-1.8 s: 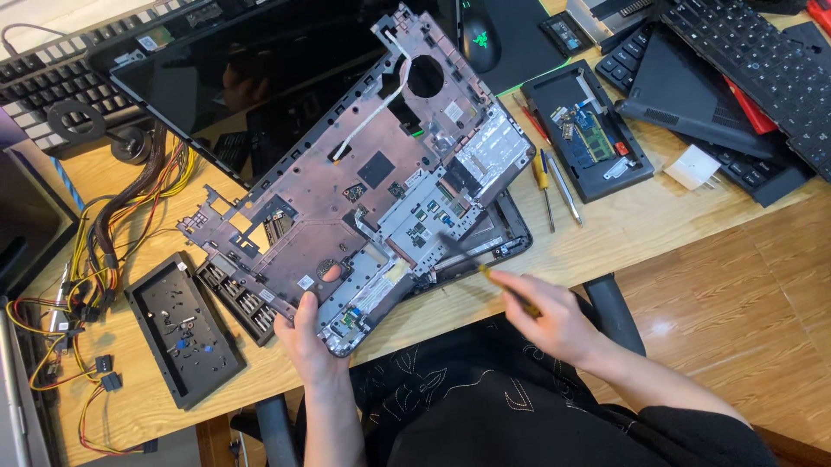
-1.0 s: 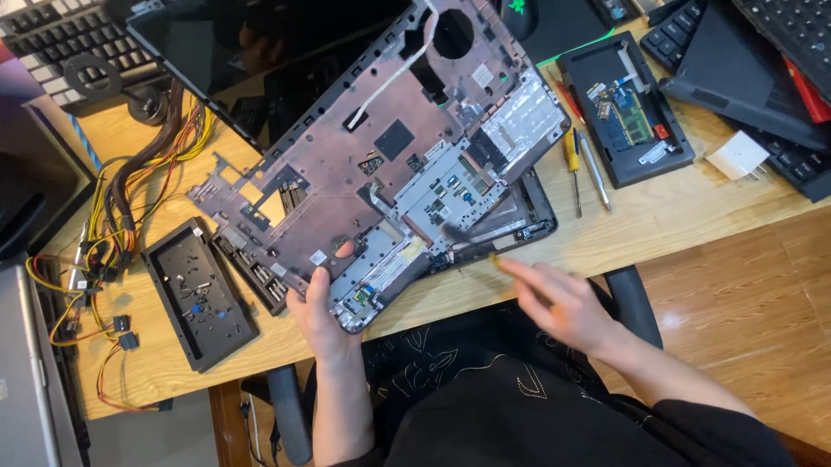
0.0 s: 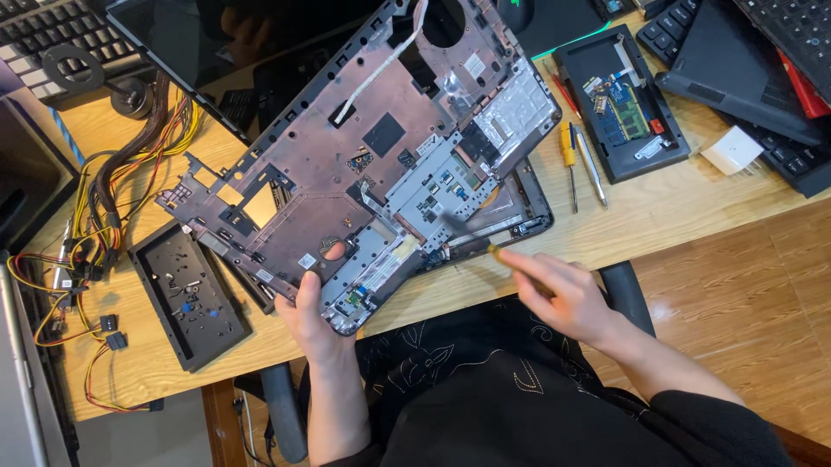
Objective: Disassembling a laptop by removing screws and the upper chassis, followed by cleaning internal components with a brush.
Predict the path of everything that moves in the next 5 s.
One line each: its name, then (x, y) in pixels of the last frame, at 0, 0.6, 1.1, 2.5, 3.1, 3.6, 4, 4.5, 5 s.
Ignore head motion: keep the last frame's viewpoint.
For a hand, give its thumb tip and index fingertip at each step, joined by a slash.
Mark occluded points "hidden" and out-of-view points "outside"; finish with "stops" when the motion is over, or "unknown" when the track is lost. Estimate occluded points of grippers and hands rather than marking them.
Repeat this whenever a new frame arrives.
laptop upper chassis (palmrest panel): (365, 163) (376, 169) (382, 180) (380, 187) (386, 189) (397, 188) (397, 184) (393, 183) (368, 175)
yellow-handled cleaning brush: (496, 253) (475, 248) (477, 247) (477, 262) (458, 221) (462, 232) (468, 236) (467, 238) (518, 266)
left hand: (311, 276)/(310, 244) (313, 283)/(322, 253) (317, 291)/(320, 259) (311, 299)/(300, 261) (323, 308)/(320, 275) (324, 301)/(335, 273) (321, 294)/(334, 270) (320, 292)/(332, 265) (304, 297)/(309, 265)
right hand: (521, 273)/(511, 246) (498, 255)/(479, 207) (503, 248)/(480, 203) (490, 255)/(481, 223) (491, 227)/(484, 206) (509, 233)/(490, 210) (512, 218)/(488, 209) (512, 229)/(489, 212) (504, 254)/(498, 233)

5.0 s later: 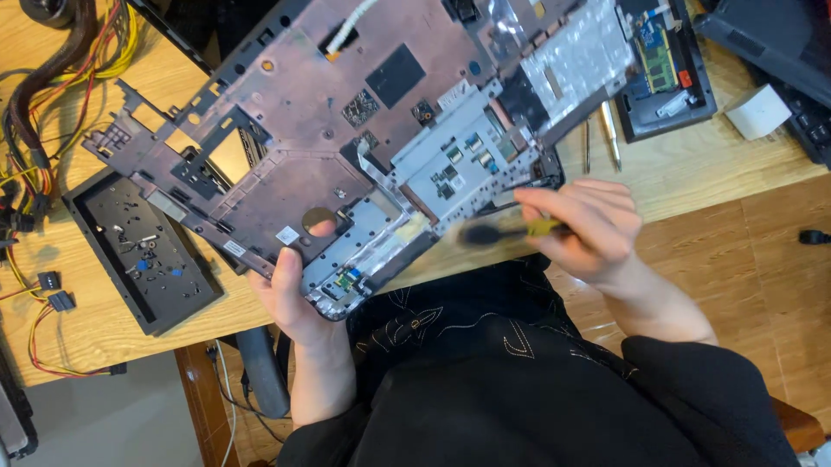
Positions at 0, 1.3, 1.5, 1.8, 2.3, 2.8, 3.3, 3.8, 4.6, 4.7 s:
yellow-handled cleaning brush: (536, 228) (501, 169) (475, 205) (476, 204) (489, 248) (499, 255) (492, 244) (483, 237) (488, 222) (483, 223)
left hand: (288, 256)/(292, 218) (294, 262)/(283, 219) (290, 265)/(285, 220) (291, 264)/(290, 225) (284, 269)/(279, 227) (285, 269)/(282, 230) (290, 271)/(295, 233) (294, 270)/(303, 238) (288, 270)/(299, 232) (287, 271)/(294, 230)
right hand: (519, 214)/(519, 190) (501, 168)/(508, 148) (488, 192)/(498, 154) (493, 187)/(495, 149) (506, 193)/(503, 175) (511, 199)/(505, 174) (510, 187)/(508, 165) (509, 183)/(504, 158) stops

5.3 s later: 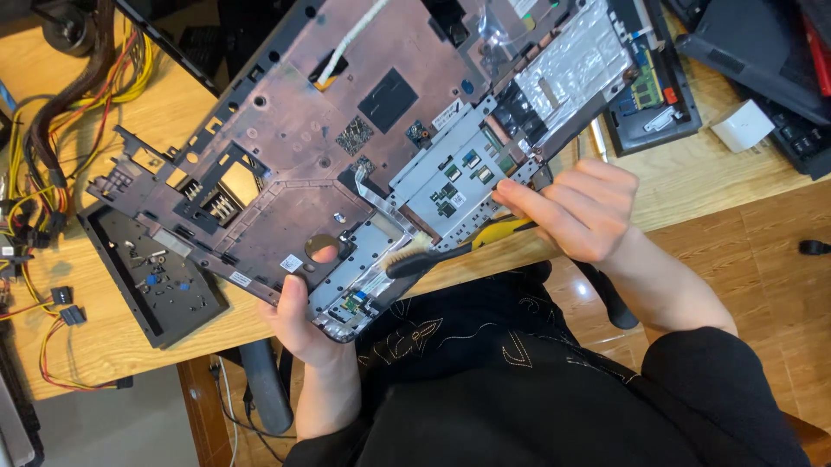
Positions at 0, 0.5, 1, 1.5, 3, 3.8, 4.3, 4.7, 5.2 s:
laptop upper chassis (palmrest panel): (360, 139) (367, 140) (366, 143) (372, 145) (372, 148) (373, 150) (355, 141) (355, 140) (355, 133)
yellow-handled cleaning brush: (484, 236) (487, 244) (484, 248) (484, 250) (490, 268) (488, 271) (478, 261) (483, 264) (481, 250)
right hand: (501, 196)/(505, 178) (511, 202)/(507, 187) (515, 201)/(502, 186) (526, 199)/(499, 185) (510, 209)/(506, 194) (508, 211)/(503, 192) (501, 205)/(493, 183) (502, 206)/(495, 181) (499, 193)/(487, 171)

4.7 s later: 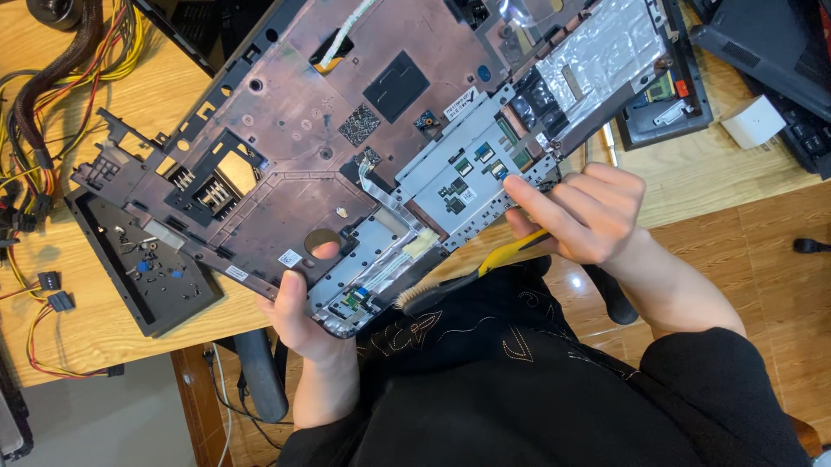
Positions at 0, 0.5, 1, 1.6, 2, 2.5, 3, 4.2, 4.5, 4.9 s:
laptop upper chassis (palmrest panel): (362, 127) (362, 120) (370, 121) (382, 121) (387, 124) (383, 120) (380, 125) (355, 105) (372, 99) (382, 93)
yellow-handled cleaning brush: (492, 261) (490, 245) (487, 245) (486, 239) (488, 246) (491, 245) (496, 254) (529, 245) (529, 223) (547, 176)
left hand: (293, 277)/(295, 235) (295, 268)/(292, 225) (297, 265)/(300, 224) (302, 265)/(314, 231) (304, 262)/(317, 226) (303, 266)/(316, 230) (303, 268)/(321, 239) (297, 253)/(298, 220) (303, 244)/(310, 212) (314, 237)/(317, 206)
right hand: (513, 202)/(509, 175) (510, 187)/(501, 164) (508, 214)/(505, 182) (516, 215)/(509, 171) (519, 216)/(509, 179) (520, 210)/(516, 177) (524, 215)/(519, 186) (520, 230)/(539, 180) (534, 239)/(542, 195) (562, 203)/(561, 179)

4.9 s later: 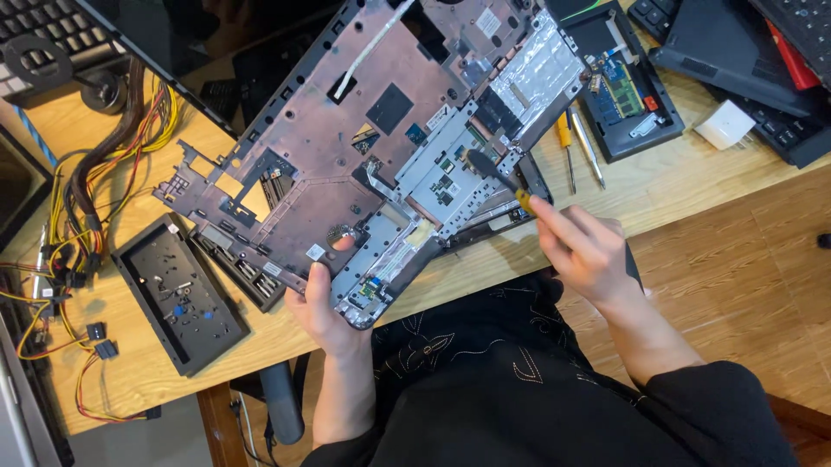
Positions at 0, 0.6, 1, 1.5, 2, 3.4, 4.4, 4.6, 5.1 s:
yellow-handled cleaning brush: (522, 197) (524, 206) (508, 221) (530, 200) (503, 222) (509, 221) (494, 228) stops
right hand: (540, 220)/(534, 198) (546, 224)/(536, 203) (535, 231)/(528, 208) (542, 226)/(535, 203) (526, 237)/(517, 208) (526, 240)/(519, 209) (514, 248)/(499, 220) stops

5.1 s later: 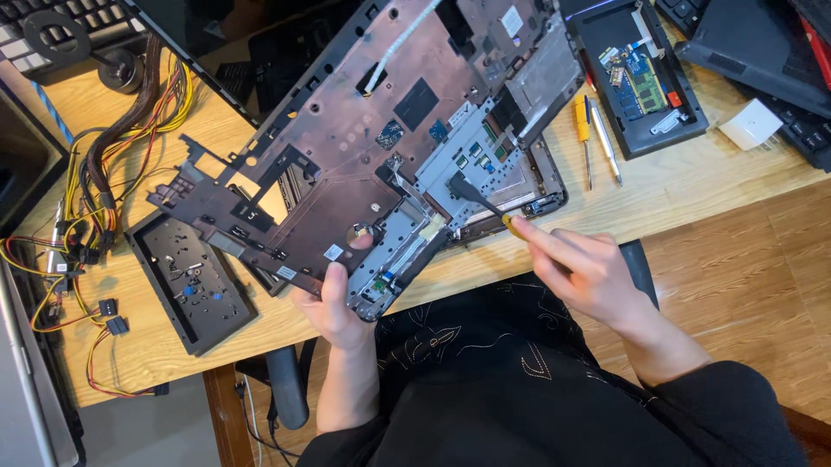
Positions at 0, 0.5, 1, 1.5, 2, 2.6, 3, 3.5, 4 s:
laptop upper chassis (palmrest panel): (390, 137) (383, 142) (388, 147) (391, 144) (388, 144) (382, 143) (404, 178) (620, 211) (616, 188)
yellow-handled cleaning brush: (510, 224) (505, 232) (519, 219) (544, 202) (514, 228) (520, 239) (631, 162) (801, 144) (793, 91)
left hand: (335, 270)/(335, 241) (327, 275)/(323, 242) (330, 276)/(330, 246) (327, 277)/(331, 248) (335, 276)/(333, 245) (330, 279)/(326, 245) (309, 314)/(294, 298) (505, 299)/(529, 286) (506, 370)/(518, 277)
right hand: (533, 245)/(515, 215) (534, 249)/(516, 221) (545, 239)/(533, 213) (557, 225)/(550, 198) (534, 250)/(521, 223) (535, 261)/(525, 234) (620, 195)/(604, 163) outside/(752, 110) (749, 119)/(721, 77)

